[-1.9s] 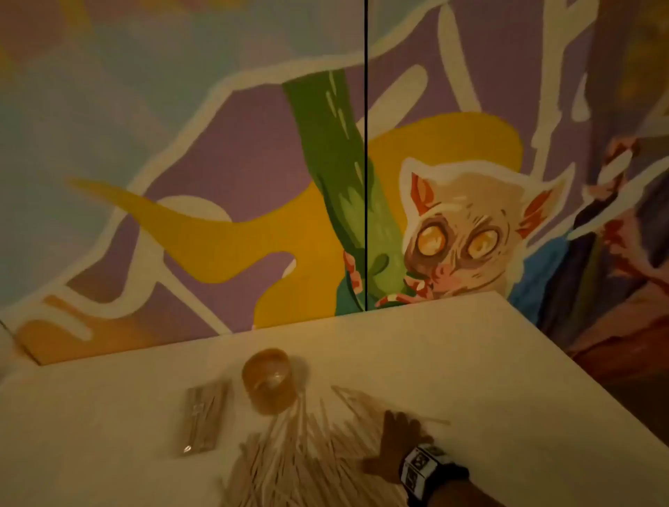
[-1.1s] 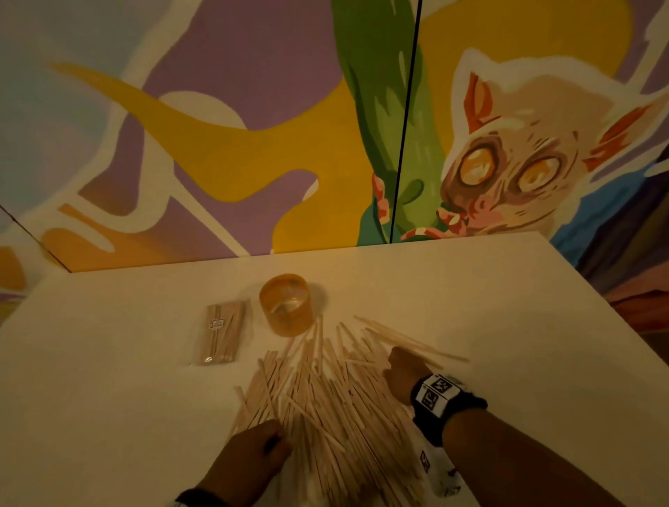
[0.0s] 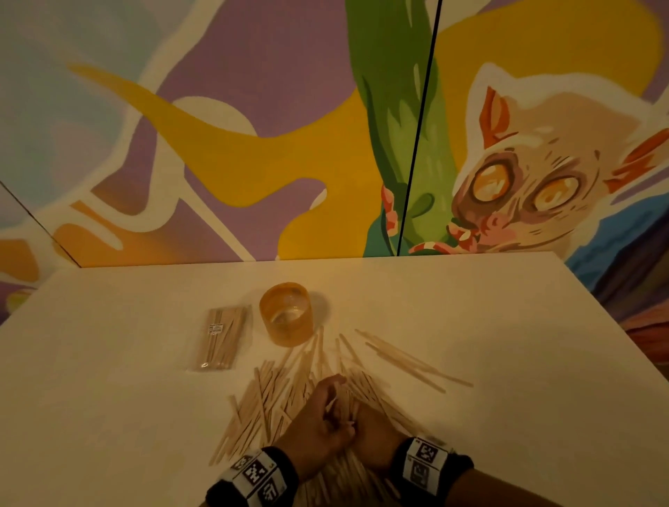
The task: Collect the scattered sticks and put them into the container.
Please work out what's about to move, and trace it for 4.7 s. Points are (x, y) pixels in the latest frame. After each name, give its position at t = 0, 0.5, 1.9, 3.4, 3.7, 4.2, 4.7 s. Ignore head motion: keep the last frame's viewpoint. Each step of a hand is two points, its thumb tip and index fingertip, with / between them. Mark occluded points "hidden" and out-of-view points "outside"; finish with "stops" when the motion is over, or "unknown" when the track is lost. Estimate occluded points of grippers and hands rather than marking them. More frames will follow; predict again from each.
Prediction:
bundle of wooden sticks: (343, 401) (333, 388) (266, 398) (170, 426) (156, 432) (177, 439) hidden
left hand: (353, 426)/(349, 377) (343, 390)/(352, 393) (264, 372)/(273, 390) (190, 418)/(177, 453) (189, 436)/(172, 465) (198, 431)/(208, 461) (218, 465)/(222, 463)
right hand: (335, 424)/(327, 430) (331, 414)/(318, 398) (265, 419)/(282, 402) outside (238, 502)/(245, 495) (189, 453)/(187, 437) (177, 500)/(160, 441)

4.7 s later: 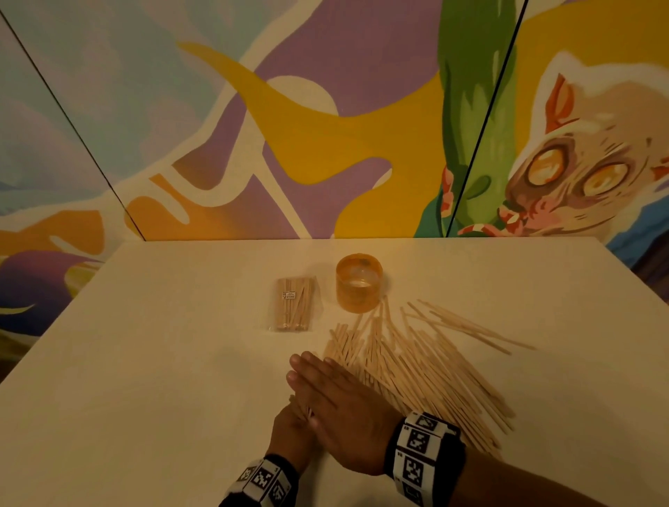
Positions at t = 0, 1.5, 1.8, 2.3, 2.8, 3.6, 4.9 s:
bundle of wooden sticks: hidden (373, 242) (366, 274) (356, 267) stops
bundle of wooden sticks: hidden hidden hidden hidden hidden (430, 313) (400, 303)
left hand: (319, 406)/(325, 403) (335, 381)/(327, 387) (330, 395)/(326, 400) (345, 384)/(340, 393) (367, 370)/(379, 371) (393, 383)/(406, 373) (413, 340)/(416, 319)
right hand: (312, 420)/(292, 372) (369, 222)/(376, 223) (351, 254)/(357, 251) (384, 264)/(388, 259) (424, 371)/(452, 340) (437, 337)/(435, 324) (383, 307)/(384, 308)

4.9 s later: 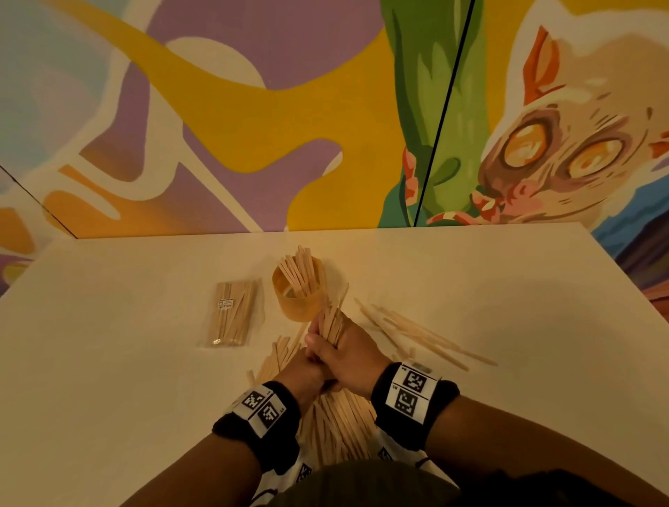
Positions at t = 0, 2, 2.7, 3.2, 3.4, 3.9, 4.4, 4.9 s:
bundle of wooden sticks: (331, 325) (320, 355) (245, 366) (222, 331) (243, 357) (272, 289) (295, 276) hidden
left hand: (349, 365)/(351, 343) (320, 362)/(323, 361) (241, 321)/(254, 358) (260, 332)/(258, 359) (263, 370)/(263, 380) (249, 359)/(242, 337) (247, 367)/(246, 369) (247, 374)/(245, 376)
right hand: (307, 333)/(308, 335) (299, 358)/(299, 353) (291, 317)/(276, 344) (256, 299)/(242, 298) (208, 357)/(204, 336) (280, 262)/(283, 264) (300, 265)/(300, 269) (264, 284)/(287, 238)

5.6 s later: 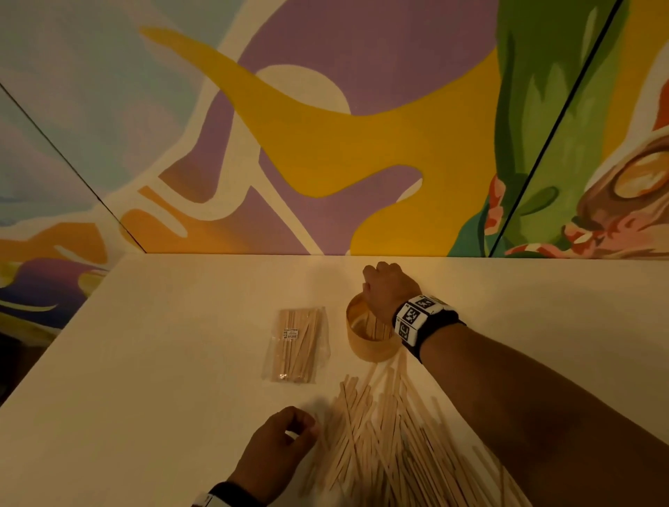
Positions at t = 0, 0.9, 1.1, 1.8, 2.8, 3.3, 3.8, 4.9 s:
bundle of wooden sticks: hidden hidden hidden hidden (466, 395) (431, 409) (416, 394) (393, 405)
pile of wooden sticks: (397, 444) (405, 457) (405, 449) (418, 469) outside stops
left hand: (316, 428)/(314, 430) outside/(411, 504) outside/(408, 465) outside/(417, 476) outside/(414, 472) outside/(398, 494) outside/(372, 484) (451, 501)/(420, 409)
right hand: (363, 281)/(367, 272) outside/(468, 444) (438, 485)/(455, 434) (465, 439)/(502, 399) (487, 431)/(481, 415) (423, 456)/(455, 412) (436, 426)/(442, 414) (385, 435)/(378, 415)

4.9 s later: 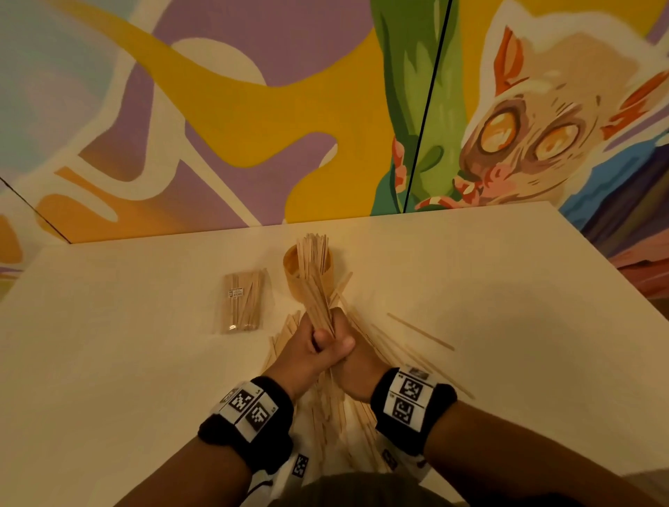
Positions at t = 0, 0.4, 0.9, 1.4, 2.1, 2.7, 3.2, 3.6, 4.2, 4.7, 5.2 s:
bundle of wooden sticks: (318, 303) (320, 335) (328, 340) (328, 332) (322, 327) (305, 326) (277, 308) (244, 275) (301, 306) (301, 236) (294, 267)
left hand: (359, 348)/(340, 305) (349, 361)/(335, 318) (353, 355)/(342, 320) (352, 336)/(328, 277) (342, 388)/(324, 310) (328, 336)/(317, 353) (303, 302)/(293, 332) (260, 252)/(271, 282) (307, 316)/(302, 329) (287, 322)/(268, 310) (287, 333)/(278, 325)
right hand: (314, 326)/(310, 319) (313, 351)/(311, 345) (316, 350)/(310, 350) (313, 346)/(310, 343) (299, 319)/(295, 329) (302, 286)/(290, 269) (296, 276)/(291, 278) (293, 280)/(272, 318) (285, 303)/(287, 300) (306, 214)/(309, 214) (283, 256)/(286, 252)

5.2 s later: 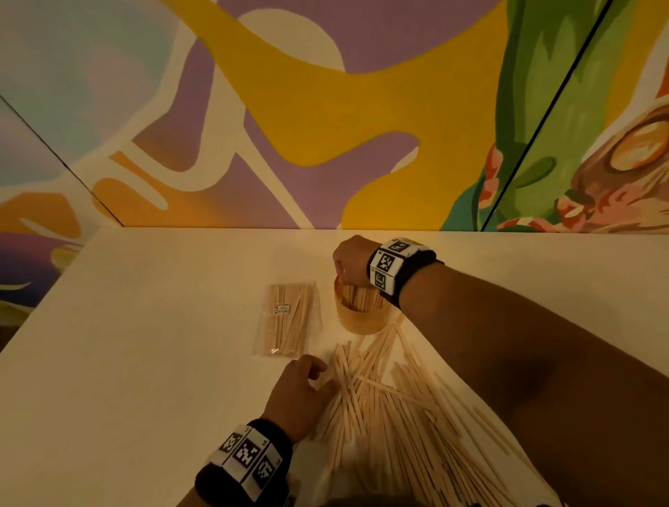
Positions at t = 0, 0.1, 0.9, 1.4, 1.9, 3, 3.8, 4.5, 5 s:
bundle of wooden sticks: hidden hidden hidden hidden hidden (430, 373) (427, 370) (348, 374) (344, 357)
pile of wooden sticks: (397, 418) (397, 418) (397, 418) (391, 424) (401, 438) outside stops
left hand: (337, 376)/(327, 363) (336, 378)/(327, 366) (333, 378)/(326, 365) outside/(411, 450) (386, 466)/(409, 423) (389, 486)/(397, 446) (408, 437)/(403, 400) (370, 376)/(390, 378) (341, 333)/(357, 347)
right hand: (339, 278)/(343, 272) (337, 277)/(342, 269) (355, 280)/(355, 278) outside/(454, 429) (440, 459)/(459, 414) (445, 418)/(445, 411) (435, 401)/(435, 397) (360, 405)/(367, 377) (413, 361)/(387, 383)

